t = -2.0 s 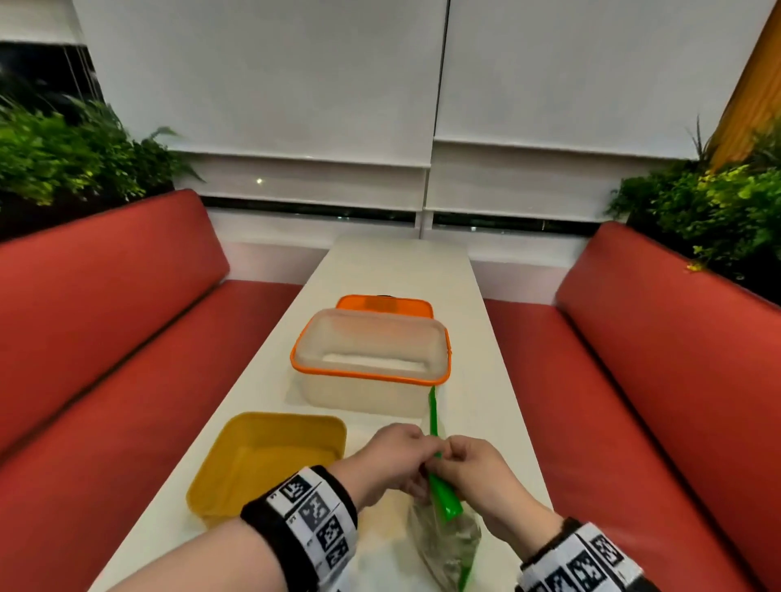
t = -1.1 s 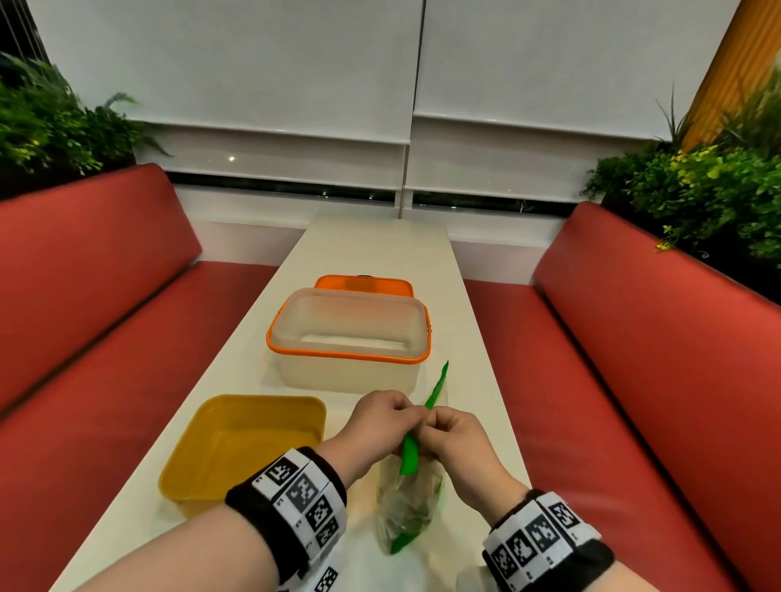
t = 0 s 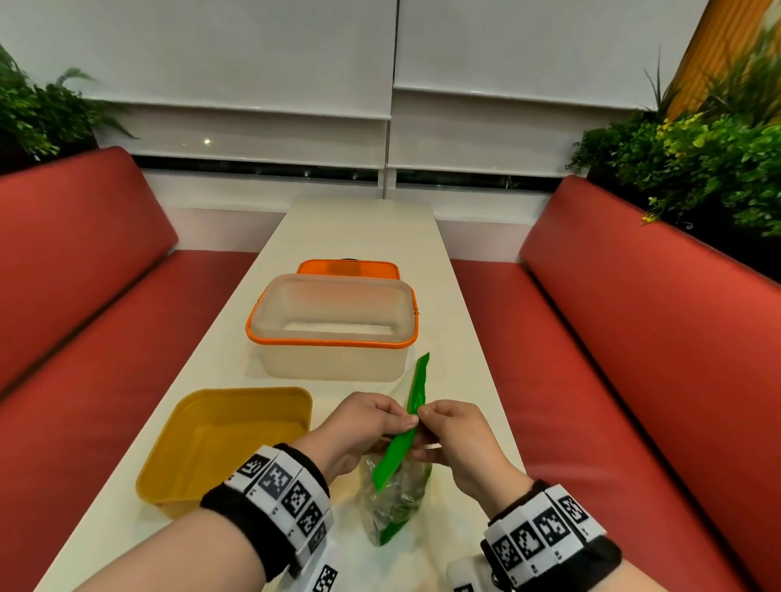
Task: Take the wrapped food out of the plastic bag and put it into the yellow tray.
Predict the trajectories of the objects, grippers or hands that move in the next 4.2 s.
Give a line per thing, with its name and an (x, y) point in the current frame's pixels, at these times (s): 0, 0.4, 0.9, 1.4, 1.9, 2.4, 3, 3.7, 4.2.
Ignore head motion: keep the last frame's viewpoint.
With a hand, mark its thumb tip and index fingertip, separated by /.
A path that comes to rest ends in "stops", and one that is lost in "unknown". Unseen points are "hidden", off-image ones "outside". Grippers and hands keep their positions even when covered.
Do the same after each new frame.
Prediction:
clear plastic zip bag with green rim: (398, 477) (400, 477) (398, 460) (420, 457) (419, 457) (399, 467) (400, 460) (402, 474) (401, 473)
left hand: (420, 423)/(413, 425) (412, 414)/(406, 417) (370, 401)/(373, 401) (397, 399)/(383, 356) (379, 390)/(384, 398) (364, 395)/(368, 403) (362, 425)/(375, 432) (367, 410)/(359, 413) (394, 460)/(406, 458)
right hand: (421, 411)/(412, 425) (415, 413)/(413, 422) (439, 418)/(439, 421) (441, 397)/(436, 400) (462, 435)/(448, 426) (446, 456)/(426, 438) (428, 433)/(414, 420) (428, 436)/(430, 420) (408, 450)/(408, 444)

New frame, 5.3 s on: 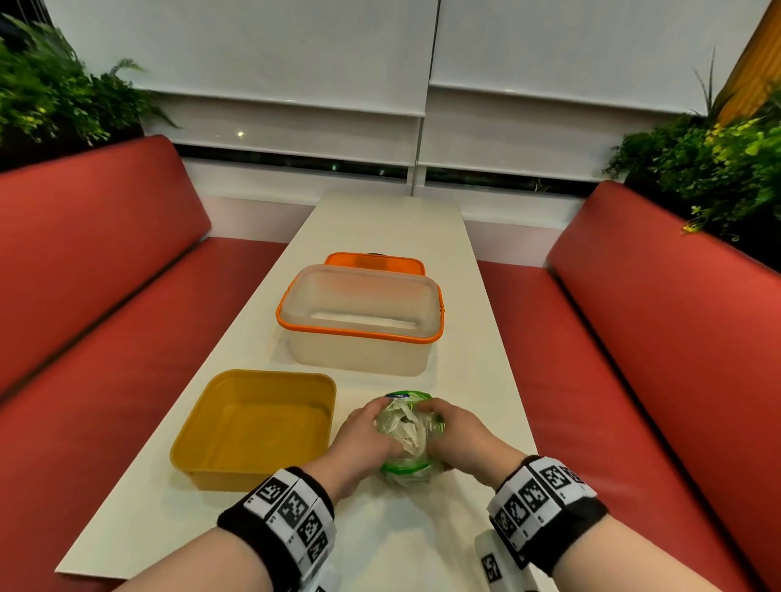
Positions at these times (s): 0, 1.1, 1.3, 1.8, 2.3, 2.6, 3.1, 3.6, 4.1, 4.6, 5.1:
clear plastic zip bag with green rim: (409, 439) (412, 445) (411, 441) (404, 443) (404, 430) (399, 432) (394, 426) (396, 434) (415, 442) (411, 434) (400, 432)
left hand: (404, 451)/(394, 397) (404, 459)/(387, 414) (406, 455)/(385, 409) (396, 475)/(394, 405) (397, 405)/(401, 408) (379, 411)/(387, 399) (360, 398)/(369, 387) (356, 419)/(365, 396) (381, 422)/(395, 417) (387, 448)/(392, 409) (365, 437)/(389, 409)
right hand: (423, 443)/(415, 407) (424, 442)/(410, 417) (431, 428)/(423, 416) (441, 427)/(428, 416) (441, 419)/(443, 406) (431, 415)/(420, 413) (420, 395)/(433, 397) (425, 433)/(418, 427) (448, 444)/(437, 432) (455, 442)/(447, 426) (444, 433)/(436, 437)

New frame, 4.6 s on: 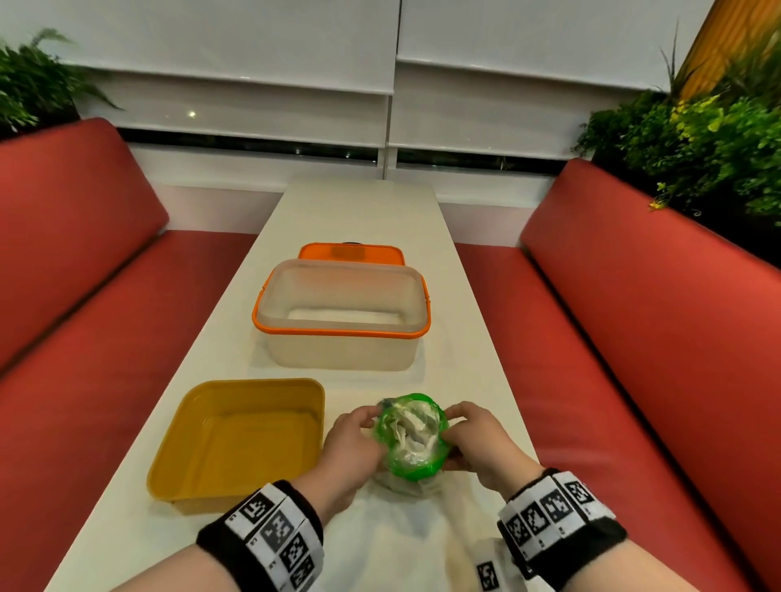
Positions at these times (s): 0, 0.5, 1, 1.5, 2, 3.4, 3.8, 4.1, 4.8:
clear plastic zip bag with green rim: (411, 442) (402, 439) (404, 442) (400, 435) (388, 435) (362, 431) stops
small white wrapped food packet: hidden hidden hidden hidden hidden (346, 401) (342, 420) (339, 435) (330, 469)
small white wrapped food packet: hidden hidden hidden hidden hidden (324, 404) (314, 401) (298, 405) (321, 420)
left hand: (383, 452)/(385, 410) (359, 442)/(382, 411) (396, 450)/(380, 424) (394, 450)/(375, 406) (395, 451)/(378, 401) (354, 422)/(345, 403) (315, 408)/(305, 413) (293, 411)/(299, 404) (315, 418)/(322, 419)
right hand: (451, 438)/(442, 422) (439, 430)/(431, 435) (434, 456)/(423, 428) (419, 446)/(410, 434) (398, 414)/(399, 412) (341, 387)/(357, 398) (308, 399)/(315, 397) (340, 452)/(353, 447) (340, 478)/(355, 481)

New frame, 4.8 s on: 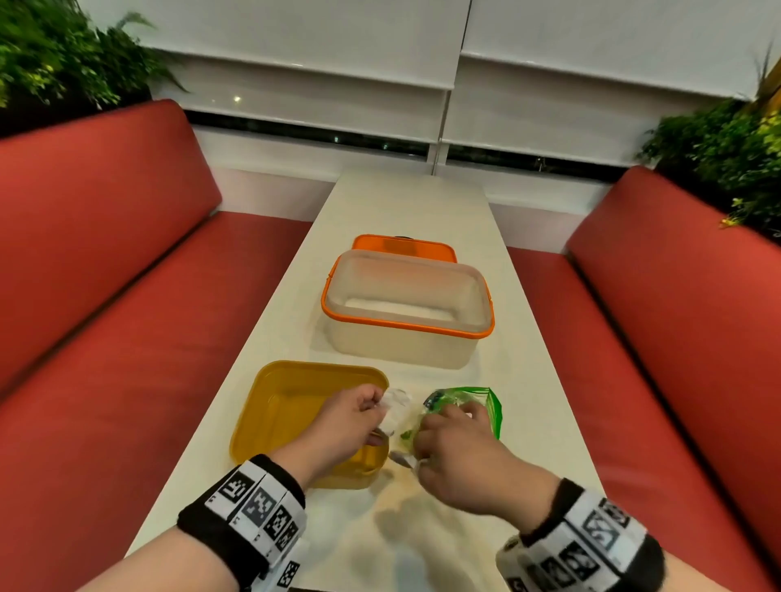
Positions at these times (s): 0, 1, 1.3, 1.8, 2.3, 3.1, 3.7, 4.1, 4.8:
small white wrapped food packet: (404, 459) (356, 382) (357, 376) (362, 387) (361, 403) hidden hidden hidden (378, 392)
small white wrapped food packet: (393, 410) (346, 399) (326, 400) (331, 415) (328, 409) (357, 409) (358, 408) (360, 406) (369, 405)
left hand: (386, 407)/(394, 409) (347, 396)/(349, 396) (320, 397)/(329, 397) (327, 412)/(330, 412) (323, 409)/(327, 409) (351, 407)/(356, 404) (329, 399)/(326, 392) (331, 395)/(328, 388) (437, 425)/(439, 418)
right hand: (414, 469)/(427, 473) (359, 376)/(361, 378) (357, 363)/(364, 369) (366, 376)/(366, 382) (362, 390)/(373, 383) (365, 386)/(364, 386) (366, 389)/(374, 391) (371, 379)/(365, 374) (469, 416)/(479, 404)

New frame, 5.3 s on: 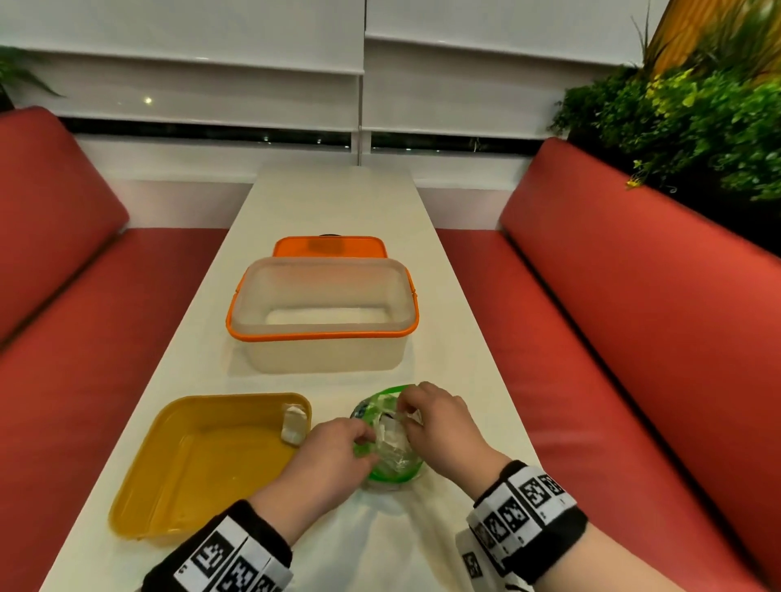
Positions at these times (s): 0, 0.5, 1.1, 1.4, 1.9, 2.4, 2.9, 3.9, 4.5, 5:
clear plastic zip bag with green rim: (389, 437) (391, 439) (393, 447) (397, 448) (371, 438) stops
small white wrapped food packet: hidden hidden hidden (386, 418) (388, 396) (352, 413) (331, 446) (236, 444) (265, 454) (270, 442)
small white wrapped food packet: hidden hidden hidden hidden (390, 380) (338, 395) (323, 403) (214, 433) (186, 451) (201, 449)
small white wrapped food packet: hidden hidden hidden hidden hidden (331, 401) (315, 408) (211, 440) (182, 456) (197, 453)
left hand: (379, 446)/(377, 427) (382, 455)/(374, 444) (381, 452)/(374, 437) (401, 440)/(368, 410) (401, 398)/(404, 386) (358, 423)/(364, 403) (341, 423)/(357, 408) (239, 422)/(251, 425) (195, 461)/(208, 432) (200, 457)/(223, 436)
right hand: (404, 416)/(395, 411) (408, 434)/(397, 408) (394, 415)/(386, 415) (398, 396)/(395, 399) (393, 390)/(394, 371) (369, 386)/(370, 390) (340, 415)/(341, 419) (255, 409)/(248, 409) (271, 432)/(273, 433) (282, 421)/(283, 411)

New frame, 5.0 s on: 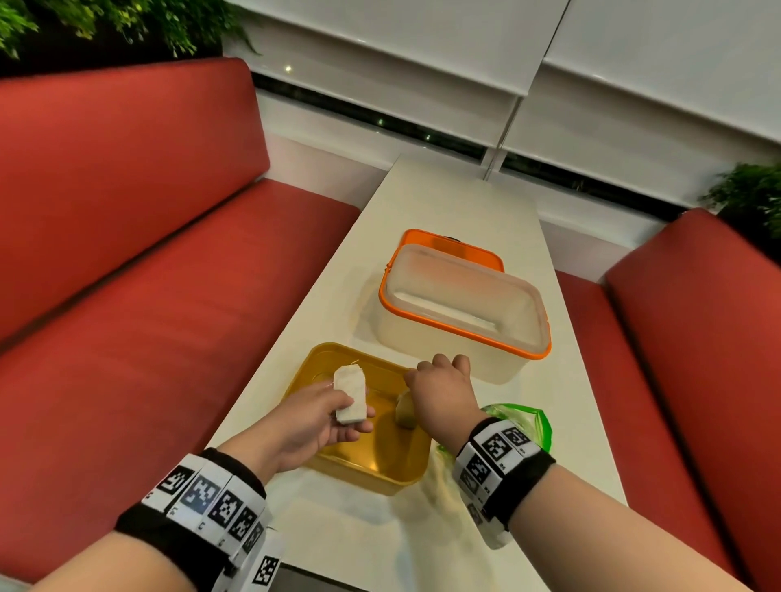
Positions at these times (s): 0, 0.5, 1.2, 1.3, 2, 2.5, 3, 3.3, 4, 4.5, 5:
clear plastic zip bag with green rim: (510, 435) (510, 435) (510, 435) (510, 435) (510, 435) (510, 435) (510, 435) (510, 435) (510, 435) (527, 452) (525, 454)
small white wrapped food packet: (350, 393) (380, 406) (409, 404) (407, 405) (408, 416) hidden hidden hidden hidden (417, 422) (417, 422)
small white wrapped food packet: (347, 395) (368, 396) (362, 388) (361, 389) (369, 394) (390, 414) (403, 420) (403, 420) (413, 434) stops
small white wrapped food packet: hidden hidden hidden hidden hidden hidden hidden hidden hidden (515, 446) (532, 450)
left hand: (351, 399)/(367, 389) (385, 415)/(393, 394) (374, 399)/(382, 402) (374, 400)/(380, 403) (377, 399)/(387, 408) (395, 422)/(397, 425) (380, 417)/(386, 407) (381, 418)/(387, 409) (428, 421)/(433, 415) (506, 454)/(508, 431) (516, 463)/(511, 424)
right hand: (417, 396)/(415, 387) (388, 386)/(386, 362) (413, 400)/(406, 402) (416, 402)/(410, 403) (411, 387)/(400, 363) (399, 398)/(393, 401) (407, 418)/(410, 418) (405, 417)/(412, 405) (514, 455)/(526, 456) (517, 453)/(520, 428) (525, 450)/(534, 454)

